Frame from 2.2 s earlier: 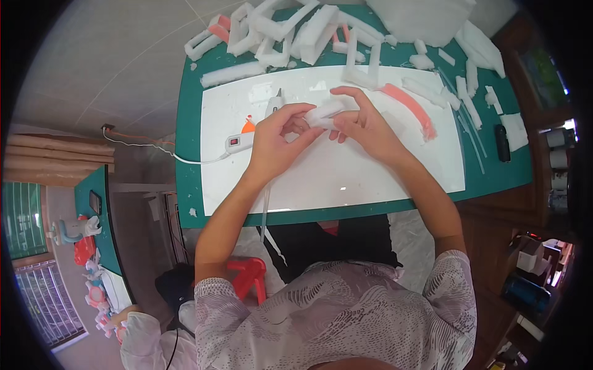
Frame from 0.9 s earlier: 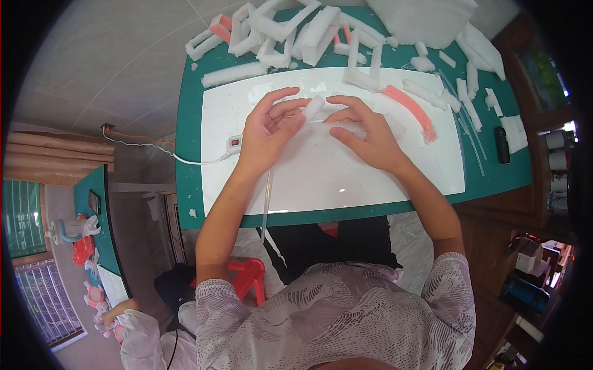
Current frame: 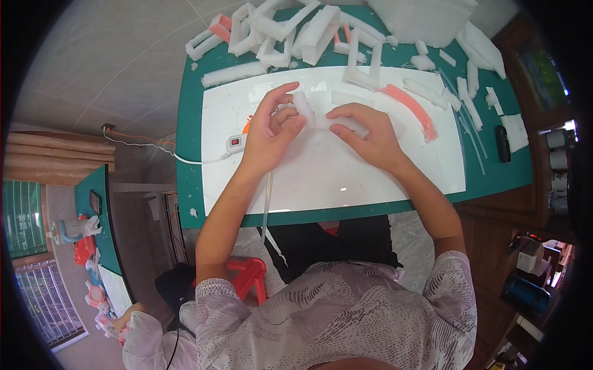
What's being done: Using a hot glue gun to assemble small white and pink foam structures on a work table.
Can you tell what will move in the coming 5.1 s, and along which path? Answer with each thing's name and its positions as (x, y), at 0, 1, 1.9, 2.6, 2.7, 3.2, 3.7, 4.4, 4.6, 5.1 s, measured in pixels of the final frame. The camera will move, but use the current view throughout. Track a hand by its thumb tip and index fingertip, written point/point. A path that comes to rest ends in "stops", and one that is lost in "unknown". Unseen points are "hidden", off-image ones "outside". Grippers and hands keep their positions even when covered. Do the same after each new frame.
L-shaped white foam piece: (318, 119) (318, 121) (319, 123) (320, 122) (320, 122) (320, 126) (316, 129) (308, 104) (309, 101) (322, 107)
left hand: (304, 120)/(295, 85) (307, 126)/(300, 96) (308, 126)/(301, 98) (312, 134)/(306, 92) (313, 135)/(306, 92) (317, 139)/(306, 99) (314, 140)/(300, 102) (298, 118)/(275, 85) (299, 113)/(277, 82) (309, 121)/(288, 85)

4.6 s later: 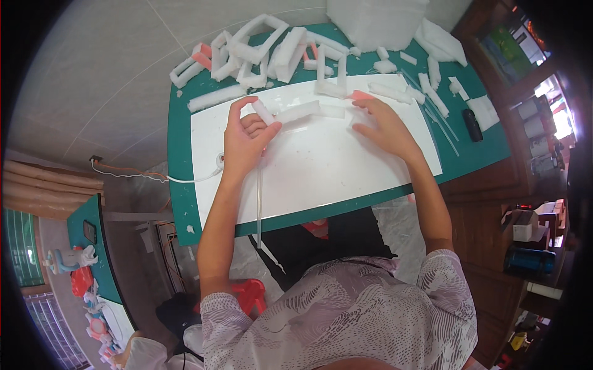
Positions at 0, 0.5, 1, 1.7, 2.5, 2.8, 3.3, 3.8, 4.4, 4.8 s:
L-shaped white foam piece: (286, 115) (297, 118) (307, 125) (238, 128) (196, 164) (205, 158) (228, 134) (234, 125) stops
small white foam block: (370, 122) (373, 121) (358, 116) (333, 141) stops
white hot glue gun: (221, 161) (221, 161) (221, 161) (221, 161) (249, 150) (273, 142) (275, 160) (279, 144) (276, 141) (267, 145)
left hand: (278, 126)/(256, 101) (288, 132)/(267, 102) (296, 140)/(276, 107) (235, 145)/(203, 123) (196, 181)/(164, 168) (204, 173)/(174, 159) (223, 146)/(203, 125) (228, 136)/(210, 113) (223, 134)/(206, 120) (224, 133)/(209, 122)
right hand: (360, 123)/(357, 105) (377, 131)/(365, 106) (358, 129)/(354, 100) (350, 134)/(340, 111) (260, 149)/(246, 137) (283, 139)/(275, 132) (287, 162)/(278, 152) (288, 165)/(270, 153) (285, 169)/(271, 160) (280, 173)/(267, 165)

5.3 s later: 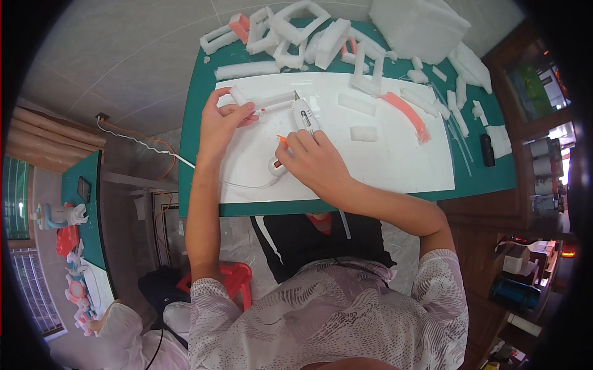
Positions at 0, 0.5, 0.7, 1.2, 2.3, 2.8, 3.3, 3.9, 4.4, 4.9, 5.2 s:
L-shaped white foam piece: (262, 102) (262, 102) (261, 102) (262, 103) (261, 104) (261, 102) (261, 97) (263, 98) (282, 104) (339, 124) (344, 120)
white hot glue gun: (304, 125) (302, 125) (302, 125) (302, 126) (301, 126) (302, 128) (297, 126) (295, 129) (305, 137) stops
right hand: (301, 159)/(290, 149) (299, 160)/(288, 148) (297, 160)/(289, 150) (298, 161)/(287, 150) (297, 162)/(285, 150) (296, 161)/(287, 150) (297, 153)/(287, 146) (299, 152)/(283, 142) (349, 133)/(348, 118) (372, 144)/(372, 115) (355, 134)/(352, 115)

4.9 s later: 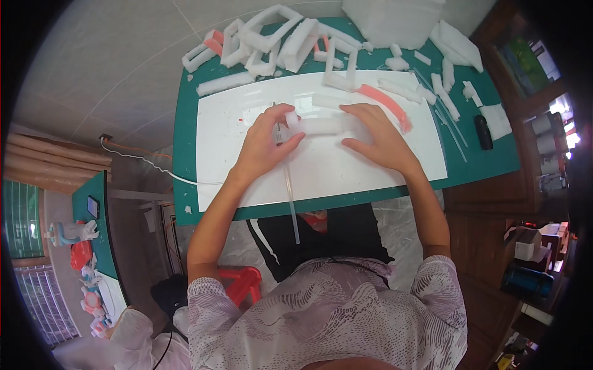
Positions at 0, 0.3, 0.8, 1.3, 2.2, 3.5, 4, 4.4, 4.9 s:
L-shaped white foam piece: (313, 125) (317, 120) (315, 118) (314, 112) (306, 116) (339, 102) (341, 94) (350, 88) (347, 84)
white hot glue gun: (279, 139) (279, 139) (279, 139) (279, 139) (279, 139) (279, 139) (276, 137) (275, 136) (289, 128)
left hand: (299, 138)/(287, 108) (306, 132)/(295, 99) (296, 131)/(291, 98) (287, 126)/(279, 90) (299, 116)/(293, 93) (251, 143)/(257, 122) (251, 158)/(260, 134) (251, 155)/(261, 133) (278, 143)/(275, 119)
right hand: (348, 140)/(345, 111) (331, 132)/(325, 114) (329, 129)/(324, 112) (331, 125)/(328, 107) (327, 128)/(326, 102) (350, 110)/(349, 81) (352, 103)/(351, 78) (361, 93)/(355, 74) (365, 91)/(352, 80)

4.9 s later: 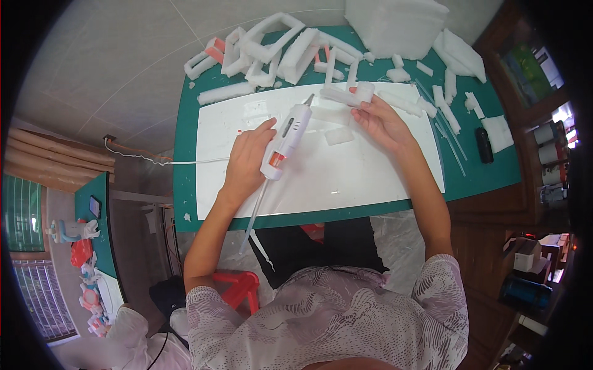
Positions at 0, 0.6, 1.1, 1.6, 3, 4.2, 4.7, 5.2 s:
white hot glue gun: (286, 141) (297, 136) (295, 134) (295, 133) (293, 133) hidden (291, 134) (292, 134)

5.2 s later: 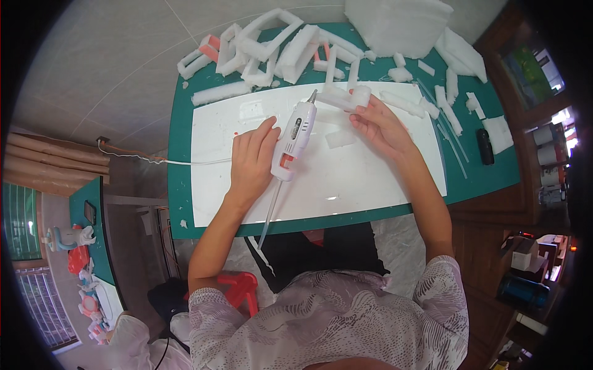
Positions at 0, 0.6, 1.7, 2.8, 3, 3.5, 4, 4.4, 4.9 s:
L-shaped white foam piece: (345, 99) (345, 98) (345, 100) (343, 98) (344, 96) (353, 97) (350, 93) (336, 114) (326, 134)
small white foam block: (340, 139) (340, 139) (340, 139) (340, 139) (340, 139) (340, 139) (338, 140) (286, 139) (283, 143)
white hot glue gun: (294, 140) (294, 139) (295, 139) (250, 142) stops
left hand: (275, 151)/(276, 130) (279, 152)/(277, 130) (281, 153)/(278, 130) (230, 158)/(233, 139) (250, 148)/(254, 130) (320, 124)/(326, 112) (325, 147)/(340, 134) (285, 147)/(295, 128) (286, 153)/(285, 133)
right hand: (359, 109)/(351, 94) (360, 107)/(352, 94) (358, 109)/(352, 95) (355, 105)/(364, 81) (356, 104)/(368, 79) (366, 94)/(381, 75) (358, 99)/(372, 78) (346, 121)/(354, 90) (339, 141)/(339, 116)

